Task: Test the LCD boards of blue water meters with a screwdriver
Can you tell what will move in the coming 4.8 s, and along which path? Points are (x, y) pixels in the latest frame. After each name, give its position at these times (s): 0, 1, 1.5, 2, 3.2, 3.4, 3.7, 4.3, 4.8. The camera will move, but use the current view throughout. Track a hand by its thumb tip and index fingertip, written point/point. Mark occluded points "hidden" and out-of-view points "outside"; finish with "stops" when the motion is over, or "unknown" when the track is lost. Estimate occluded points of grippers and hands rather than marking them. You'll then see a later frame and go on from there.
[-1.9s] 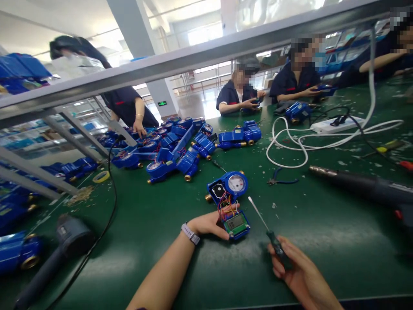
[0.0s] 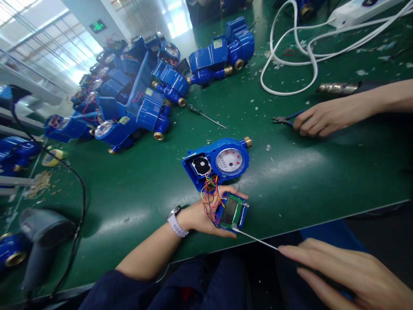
screwdriver with dark green handle: (277, 249) (261, 247) hidden hidden (254, 246) (255, 244) (253, 244) (248, 249) (251, 251)
left hand: (235, 243)/(239, 194) (231, 246)/(241, 190) (231, 246)/(238, 197) (232, 251)/(235, 197) (231, 247)/(234, 193) (234, 246)/(235, 193) (222, 255)/(234, 184) (199, 210)/(230, 186) (197, 212)/(231, 186)
right hand: (309, 271)/(281, 252) (305, 267)/(261, 248) unknown

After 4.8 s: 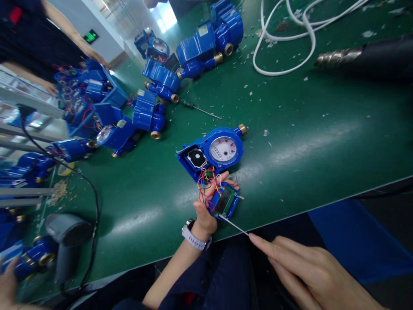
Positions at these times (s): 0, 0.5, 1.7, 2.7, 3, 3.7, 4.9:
left hand: (192, 202)/(227, 175) (197, 202)/(229, 183) (204, 200)/(234, 182) (198, 214)/(227, 179) (197, 210)/(228, 184) (198, 208)/(227, 182) (228, 236)/(236, 181)
right hand: (283, 255)/(250, 239) (292, 263)/(249, 236) (269, 254)/(244, 239) (272, 257)/(246, 238) (276, 257)/(245, 238) (271, 252)/(242, 238) (260, 248)/(246, 224)

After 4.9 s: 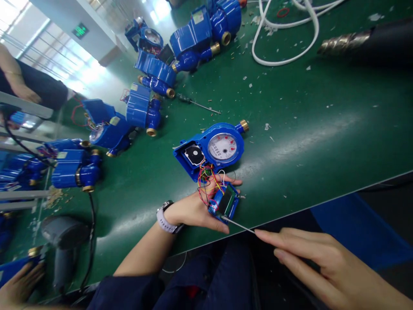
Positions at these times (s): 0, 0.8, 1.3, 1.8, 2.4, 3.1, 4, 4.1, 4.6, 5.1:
screwdriver with dark green handle: (256, 232) (264, 233) (263, 234) (261, 231) (259, 227) (257, 228) (256, 229) (256, 229) (261, 228) (257, 230)
left hand: (231, 236)/(238, 178) (239, 237)/(240, 176) (239, 237)/(237, 178) (241, 240)/(236, 182) (242, 240)/(237, 182) (242, 239)/(235, 180) (244, 237)/(231, 179) (244, 238)/(231, 179) (240, 240)/(234, 179) (240, 233)/(238, 183)
right hand: (265, 248)/(249, 223) (314, 261)/(265, 236) (317, 265)/(263, 234) unknown

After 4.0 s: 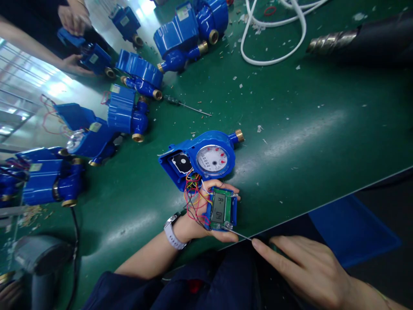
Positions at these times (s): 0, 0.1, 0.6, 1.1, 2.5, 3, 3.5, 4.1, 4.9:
green LCD board in blue holder: (222, 208) (222, 209) (223, 211) (223, 212) hidden hidden (217, 215) stops
screwdriver with dark green handle: (252, 240) (253, 241) (258, 243) (254, 244) (241, 250) (240, 249) (237, 248) (234, 249) (228, 247)
left hand: (241, 252)/(224, 188) (241, 253)/(224, 188) (237, 255)/(227, 187) (235, 248)/(232, 192) unknown
right hand: (285, 256)/(251, 243) (287, 257)/(253, 243) (286, 254)/(254, 243) (293, 254)/(254, 247) (273, 257)/(241, 252) (278, 265)/(242, 257) (279, 268)/(236, 250) (274, 266)/(237, 250) (240, 263)/(222, 252)

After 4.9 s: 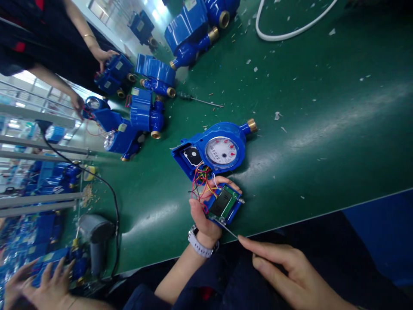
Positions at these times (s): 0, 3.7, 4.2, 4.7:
right hand: (252, 255)/(233, 243) (254, 244)/(236, 237) (248, 245)/(230, 240) (247, 245)/(230, 235)

